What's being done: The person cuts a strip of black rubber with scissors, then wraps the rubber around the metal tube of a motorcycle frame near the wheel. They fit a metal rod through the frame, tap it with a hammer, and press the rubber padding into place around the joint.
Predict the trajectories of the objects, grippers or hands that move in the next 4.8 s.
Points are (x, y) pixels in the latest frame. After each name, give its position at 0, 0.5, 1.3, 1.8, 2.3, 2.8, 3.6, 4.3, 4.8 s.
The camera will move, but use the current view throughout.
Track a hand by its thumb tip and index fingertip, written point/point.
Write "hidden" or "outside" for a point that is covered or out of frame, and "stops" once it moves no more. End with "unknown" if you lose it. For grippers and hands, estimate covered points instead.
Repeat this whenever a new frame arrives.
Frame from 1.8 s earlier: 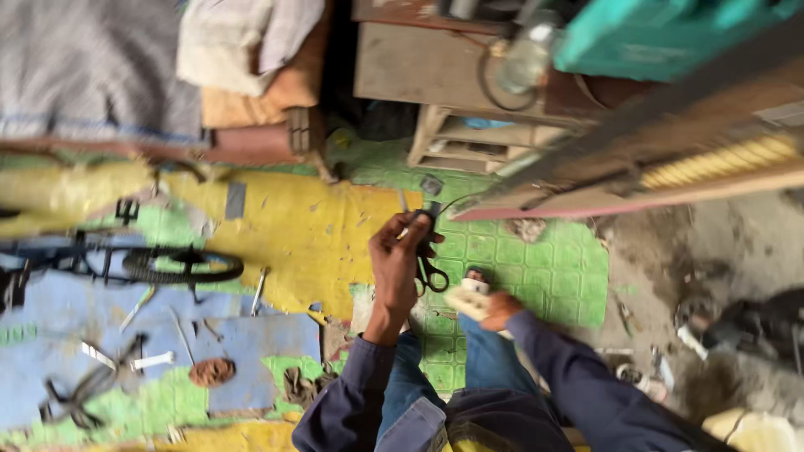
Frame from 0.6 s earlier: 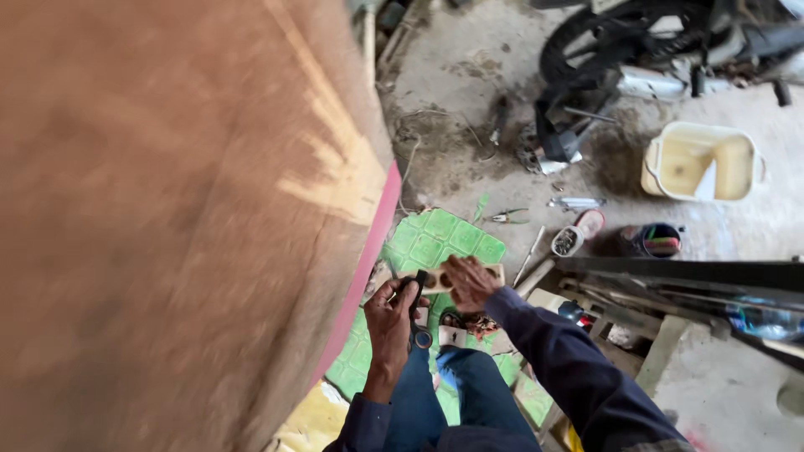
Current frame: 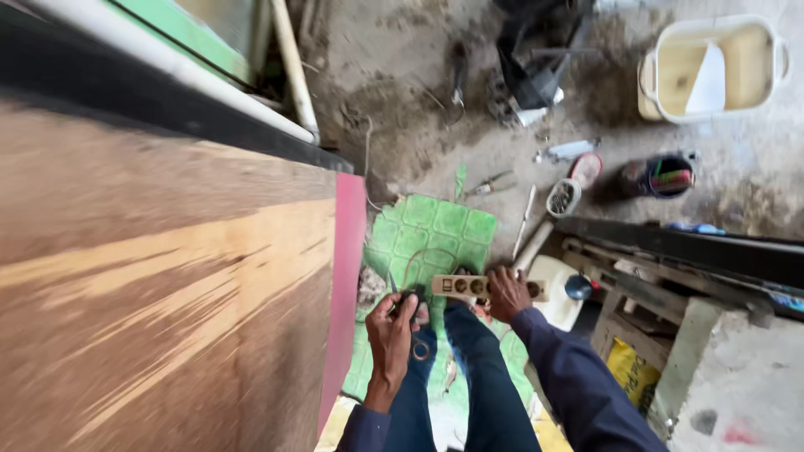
black-handled scissors: (417, 339) (421, 314) hidden hidden (430, 265) (482, 234) (493, 163) (482, 107) (484, 109)
small black rubber strip: (416, 296) (420, 276) (421, 291) (421, 299) (426, 240) (474, 199) (469, 133) (459, 78) (464, 68)
cream power strip with cord: (487, 288) (473, 260) (389, 164) stops
left hand: (413, 294)/(415, 298) (417, 278)/(418, 277) (408, 272)/(406, 267) (420, 289)/(420, 285) (423, 239)/(427, 240) (471, 197)/(472, 197) (467, 125)/(472, 128) (462, 81)/(463, 75) (465, 74)/(463, 74)
right hand: (475, 299)/(476, 261) (468, 260)/(454, 245) (389, 161)/(375, 147) (418, 231)/(417, 219) (435, 238)/(436, 234) (481, 238)/(485, 228) (484, 180)/(497, 179) (474, 121)/(479, 128) (483, 128)/(488, 131)

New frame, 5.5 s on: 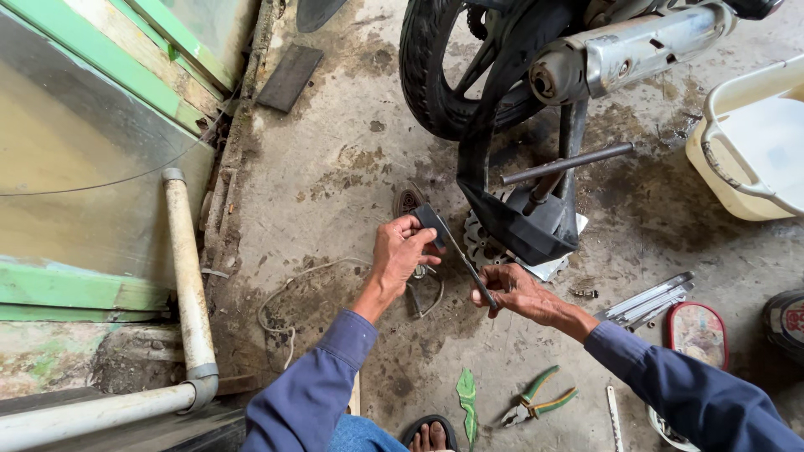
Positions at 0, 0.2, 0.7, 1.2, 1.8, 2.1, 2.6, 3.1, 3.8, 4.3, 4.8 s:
black-handled scissors: (469, 265) (466, 264) (466, 261) (466, 261) (465, 265) (466, 267) (468, 267) (470, 269) (467, 265) (494, 267) (477, 271)
small black rubber strip: (428, 222) (431, 223) (433, 224) (434, 224) (433, 225) (435, 228) (439, 232) (439, 235) (440, 235) (419, 218) (447, 229)
left hand: (432, 229)/(435, 232) (434, 229)/(439, 230) (438, 230)/(442, 230) (439, 230)/(442, 235) (441, 232)/(445, 236) (443, 238)/(448, 242) (449, 242)/(452, 247) (449, 244)/(452, 249) (453, 242)/(457, 246) (426, 223)/(431, 217) (438, 232)/(435, 231)
right hand: (473, 296)/(484, 298) (469, 296)/(480, 298) (469, 293)/(484, 297) (469, 292)/(484, 295) (466, 296)/(485, 297) (467, 300)/(487, 299) (471, 299)/(488, 298) (471, 301)/(494, 301) (471, 301)/(495, 302) (499, 294)/(501, 294) (488, 300)/(495, 304)

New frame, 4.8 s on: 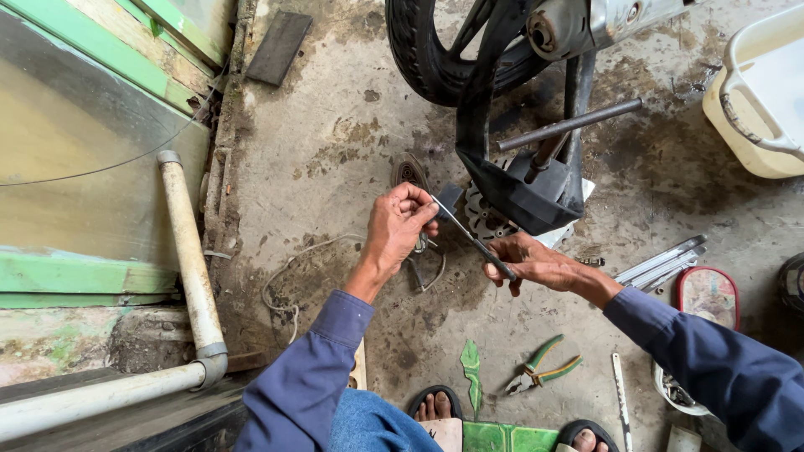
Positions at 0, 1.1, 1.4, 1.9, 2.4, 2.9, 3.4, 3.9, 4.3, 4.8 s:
small black rubber strip: (446, 201) (462, 197) (464, 198) (465, 202) (467, 196) (467, 203) (469, 206) (466, 206) (416, 165) (442, 181)
left hand: (437, 205)/(433, 203) (450, 206)/(455, 211) (452, 209)/(458, 215) (455, 214)/(460, 221) (458, 207)/(465, 213) (458, 219)/(463, 226) (461, 224)/(464, 231) (460, 222)/(463, 230) (423, 184)/(429, 180) (450, 197)/(454, 201)
right hand: (490, 272)/(497, 276) (484, 270)/(489, 270) (492, 271)/(494, 268) (496, 274)/(500, 272) (481, 272)/(506, 266) (485, 278)/(505, 272) (487, 281)/(499, 275) (488, 275)/(509, 269) (480, 270)/(487, 269) (467, 261)/(472, 266)

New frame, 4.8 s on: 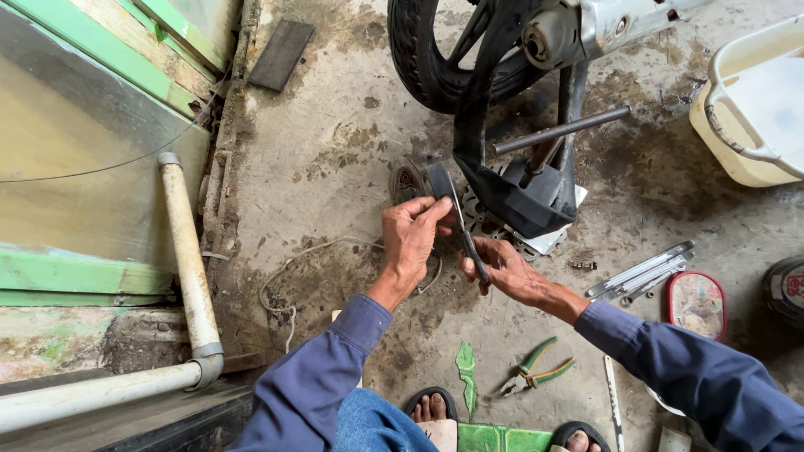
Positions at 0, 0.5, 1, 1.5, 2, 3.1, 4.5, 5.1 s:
black-handled scissors: (466, 235) (471, 231) (470, 230) (472, 229) (485, 234) (478, 234) (479, 239) (483, 240)
small black rubber strip: (440, 185) (447, 190) (446, 192) (447, 193) (429, 182) (466, 193) (469, 205) (429, 163)
left hand: (447, 200)/(451, 204) (454, 206)/(457, 214) (457, 208)/(456, 218) (457, 210)/(458, 220) (427, 197)/(430, 197) (447, 204)/(453, 213) (458, 221)/(461, 229) (428, 186)/(434, 188)
right hand: (464, 263)/(468, 268) (467, 264)/(472, 263) (469, 262)/(487, 266) (472, 264)/(495, 265) (492, 265)/(495, 267) (481, 268)/(498, 271) (487, 273)/(486, 269) (485, 285)/(502, 273)

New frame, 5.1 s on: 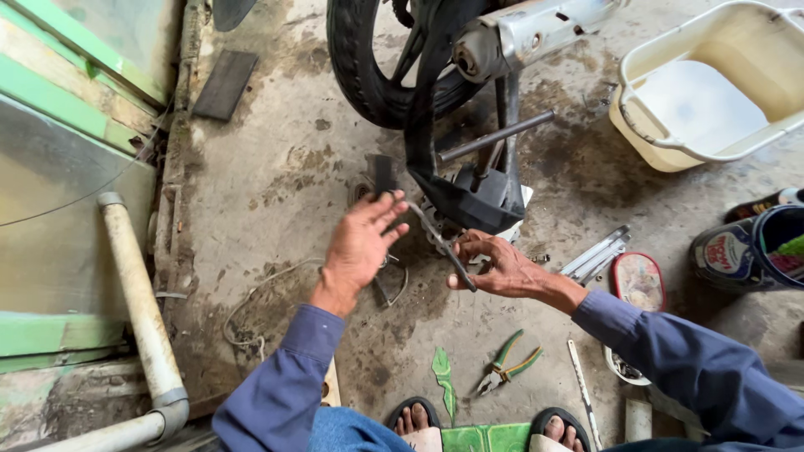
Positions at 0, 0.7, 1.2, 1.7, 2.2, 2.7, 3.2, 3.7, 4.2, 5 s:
black-handled scissors: (443, 246) (432, 299) (437, 307) (441, 330) (464, 284) (628, 302) (646, 329) hidden hidden (642, 301)
small black rubber strip: (383, 177) (449, 224) (459, 239) (463, 250) (448, 209) (543, 265) (548, 256) (553, 245) (471, 220) (459, 226)
left hand: (385, 200)/(391, 200) (448, 244)/(446, 251) (456, 243)/(455, 261) (457, 260)/(449, 271) (452, 222)/(459, 234) (544, 280)/(538, 291) (619, 357)/(615, 348) (544, 240)/(552, 251) (461, 214)/(470, 226) (448, 222)/(457, 227)
right hand: (451, 288)/(466, 276) (470, 257)/(465, 237) (475, 261)/(467, 252) (467, 284)/(470, 281) (490, 264)/(486, 269) (612, 318)/(616, 317) (634, 341)/(641, 345) (559, 247)/(555, 246) (476, 229)/(471, 217) (464, 228)/(466, 216)

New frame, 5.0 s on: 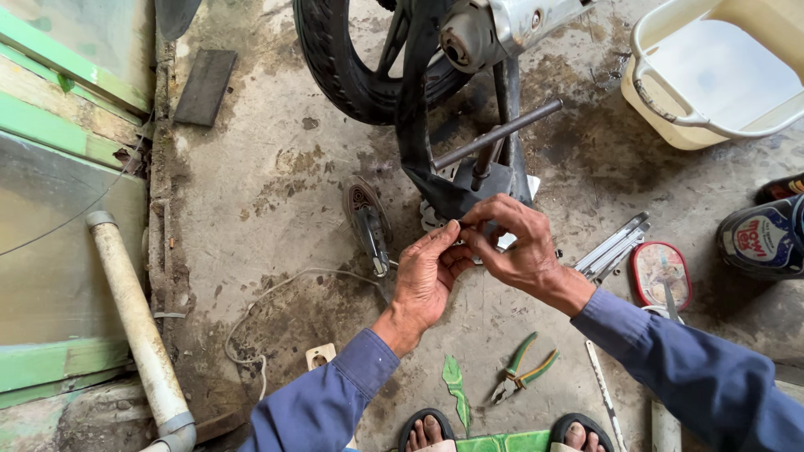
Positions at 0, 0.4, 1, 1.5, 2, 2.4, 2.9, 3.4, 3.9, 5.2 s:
small black rubber strip: (461, 230) (462, 234) (469, 237) (479, 241) (482, 249) (476, 249) (476, 235) (481, 240) (484, 259) (500, 243)
left hand: (450, 226)/(459, 230) (452, 230)/(461, 230) (457, 233)/(466, 237) (466, 237)/(477, 240) (475, 240)/(484, 249) (466, 241)/(473, 246) (450, 231)/(462, 230) (462, 236)/(478, 240) (471, 259)/(482, 265) (467, 242)/(475, 206)
right hand: (467, 232)/(468, 220) (471, 232)/(468, 226) (478, 239)/(472, 232) (486, 241)/(488, 238) (494, 242)/(497, 243) (491, 245)/(490, 250) (487, 249)/(486, 227) (480, 248)/(487, 233) (482, 265)/(484, 251) (502, 250)/(504, 238)

